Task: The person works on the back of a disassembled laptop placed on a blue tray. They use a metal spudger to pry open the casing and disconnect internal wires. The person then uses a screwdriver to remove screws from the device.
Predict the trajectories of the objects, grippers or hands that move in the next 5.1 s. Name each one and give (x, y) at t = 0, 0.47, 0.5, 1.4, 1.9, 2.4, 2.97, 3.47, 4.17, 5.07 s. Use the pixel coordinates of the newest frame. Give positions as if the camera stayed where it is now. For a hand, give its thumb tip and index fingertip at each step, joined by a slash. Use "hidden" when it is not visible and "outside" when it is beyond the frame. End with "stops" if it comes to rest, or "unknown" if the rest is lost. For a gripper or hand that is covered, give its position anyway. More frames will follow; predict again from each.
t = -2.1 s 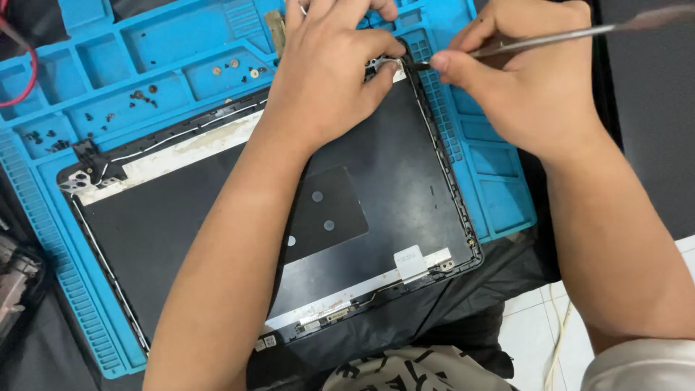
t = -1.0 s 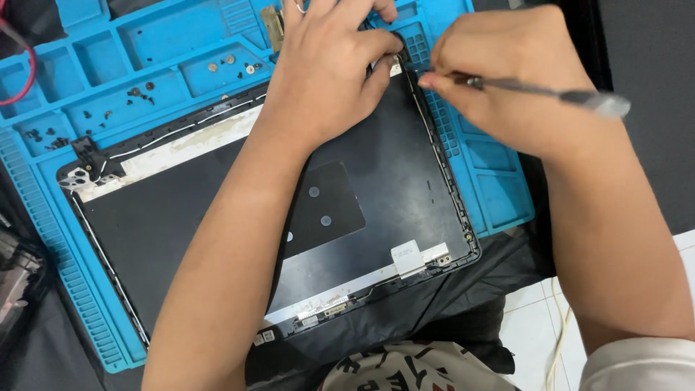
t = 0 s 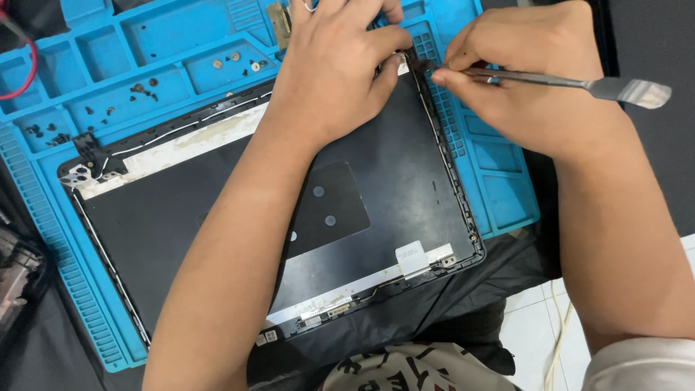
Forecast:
metal spudger: (540, 79) (519, 86) (532, 77) (559, 38) (558, 34) (557, 39) (547, 54) (540, 66) stops
left hand: (385, 60)/(391, 56) (385, 58)/(388, 58) (385, 58)/(388, 59) (385, 47)/(384, 51) (375, 51)/(404, 37) (374, 52)/(382, 50) (375, 47)/(377, 43) (351, 41)/(346, 32) (382, 66)/(368, 73) (377, 63)/(374, 64)
right hand: (446, 75)/(465, 73) (429, 73)/(452, 73) (429, 72)/(452, 71) (453, 53)/(471, 56) (448, 54)/(463, 49) (449, 58)/(465, 53) (505, 23)/(522, 49) (419, 89)/(416, 46) (446, 53)/(440, 36) (424, 60)/(429, 57)

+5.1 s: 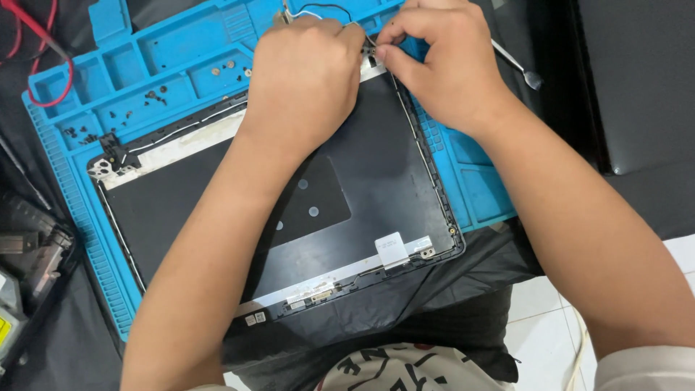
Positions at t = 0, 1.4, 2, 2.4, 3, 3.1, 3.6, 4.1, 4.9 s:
metal hinge bracket: (370, 60) (376, 79) (378, 79) (382, 71) (366, 78) stops
black and white antenna wires: (347, 16) (372, 44) (350, 32) (347, 36) (356, 46) (356, 45) (359, 46) (349, 42) (353, 37)
left hand: (347, 57)/(345, 58) (369, 106)/(362, 91) (378, 108)/(364, 93) (372, 79)/(359, 87) (341, 56)/(346, 32) (338, 55)/(342, 38) (324, 58)/(335, 39) (330, 67)/(329, 58) (324, 58)/outside
right hand: (391, 53)/(394, 49) (406, 41)/(389, 34) (371, 36)/(365, 15) (365, 41)/(362, 22) (376, 60)/(366, 37) (375, 57)/(371, 32) (384, 57)/(379, 49) (364, 60)/(369, 46) (375, 45)/(379, 46)

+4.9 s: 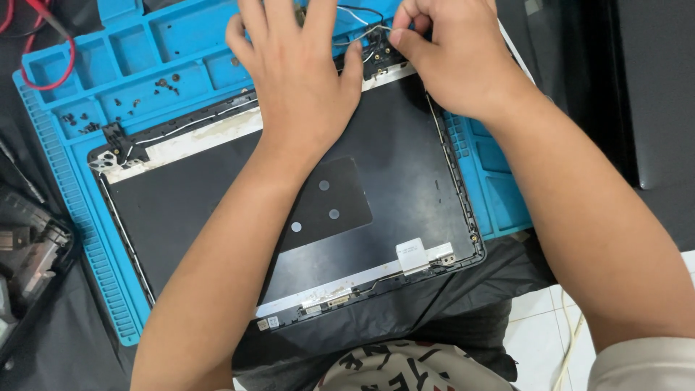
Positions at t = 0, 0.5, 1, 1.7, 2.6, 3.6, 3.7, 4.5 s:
metal hinge bracket: (389, 73) (389, 73) (392, 82) (394, 74) (393, 82) (397, 75) (397, 77) (405, 79)
left hand: (348, 48)/outside (353, 43)/outside (366, 78)/(380, 57) (362, 79)/(374, 65) (360, 84)/(356, 88) (359, 81)/(360, 84) (362, 79)/(363, 82) (373, 89)/(390, 67)
right hand: (400, 37)/(405, 39) (397, 50)/(400, 44) (396, 72)/(395, 57) (412, 66)/(402, 37) (417, 82)/(409, 60) (420, 84)/(408, 62) (422, 83)/(413, 66) (422, 81)/(415, 60)

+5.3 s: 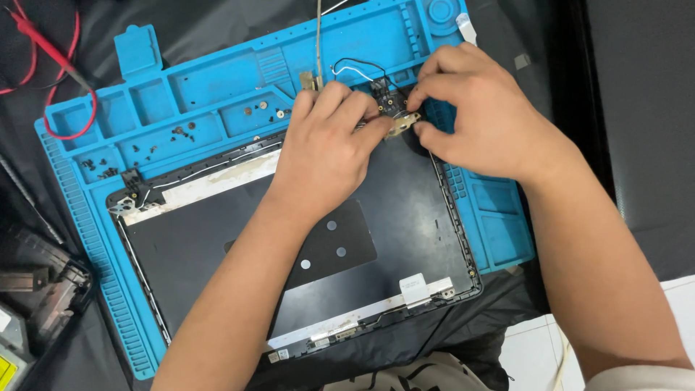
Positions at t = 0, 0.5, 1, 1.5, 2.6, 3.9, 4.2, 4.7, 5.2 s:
gray display cable with gold connector: (311, 80) (311, 80) (311, 80) (311, 80) (311, 80) (311, 80) (311, 80) (330, 64) (319, 78)
left hand: (372, 136)/(387, 126) (376, 124)/(400, 97) (374, 132)/(390, 120) (373, 132)/(387, 119) (369, 125)/(368, 122) (372, 139)/(370, 133) (367, 137)/(362, 133) (359, 133)/(364, 124) (336, 136)/(335, 133)
right hand: (423, 130)/(416, 108) (420, 127)/(419, 109) (418, 128)/(416, 108) (420, 127)/(418, 113) (415, 133)/(407, 123) (415, 133)/(406, 118) (415, 134)/(401, 121) (418, 137)/(394, 126) (412, 137)/(391, 128)

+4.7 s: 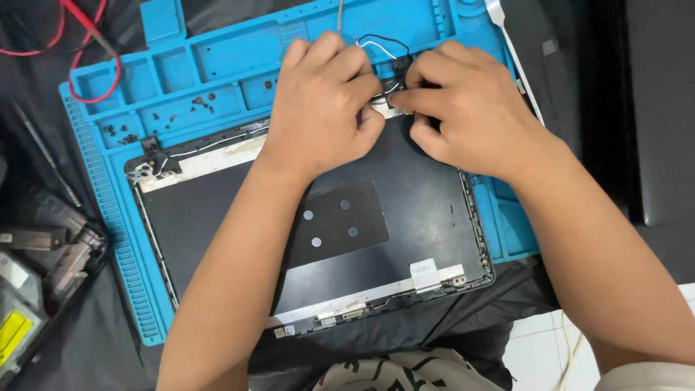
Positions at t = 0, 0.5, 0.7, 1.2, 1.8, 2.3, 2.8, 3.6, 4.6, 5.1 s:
gray display cable with gold connector: (339, 33) (326, 47) (295, 39) (258, 58) (249, 78) (238, 85) (311, 138) (296, 126) (292, 140) (282, 137)
left hand: (364, 108)/(369, 99) (341, 110)/(340, 107) (331, 105)/(329, 107) (333, 114)/(343, 104) (332, 133)/(344, 120) (329, 128)/(338, 116) (309, 129)/(300, 134) (276, 124)/(279, 116) (250, 144)/(260, 131) (249, 135)/(245, 135)
right hand: (423, 116)/(399, 103) (416, 115)/(397, 105) (413, 116)/(390, 106) (410, 108)/(387, 103) (414, 113)/(396, 104) (406, 122)/(388, 108) (390, 129)/(362, 116) (377, 141)/(356, 117) (363, 155)/(333, 116) (360, 155)/(330, 117)

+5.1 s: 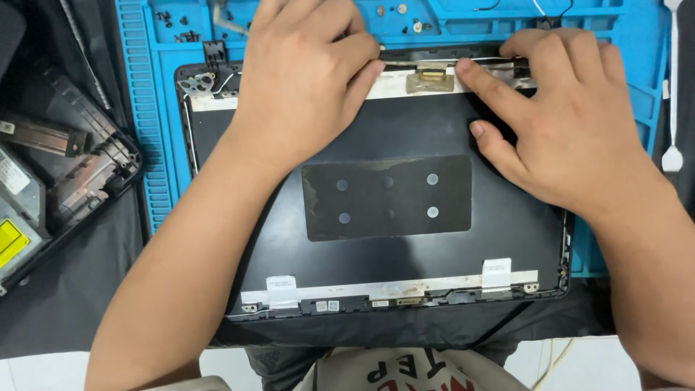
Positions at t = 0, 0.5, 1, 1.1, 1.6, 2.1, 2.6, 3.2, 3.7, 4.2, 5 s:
metal hinge bracket: (519, 72) (519, 72) (519, 72) (519, 72) (519, 72) (519, 72) (527, 74) (537, 76) (546, 71) (555, 66) (570, 70)
gray display cable with gold connector: (430, 79) (432, 83) (428, 87) (417, 89) (406, 95) (405, 88) (425, 88) (430, 86) (432, 85) (443, 88) (360, 61)
left hand: (363, 69)/(360, 68) (367, 75)/(372, 76) (375, 86)/(377, 87) (377, 88)/(381, 84) (371, 93)/(372, 85) (346, 79)/(346, 82) (360, 87)/(353, 90) (358, 94)/(360, 87) (381, 103)/(403, 77) (397, 139)/(400, 129) (451, 64)/(452, 62)
right hand: (479, 126)/(465, 71) (480, 130)/(455, 68) (473, 129)/(442, 65) (459, 135)/(423, 75) (430, 142)/(408, 83) (421, 148)/(407, 79) (467, 118)/(448, 69) (529, 86)/(521, 71) (528, 74)/(537, 71) (548, 77)/(547, 60) (536, 75)/(538, 62)

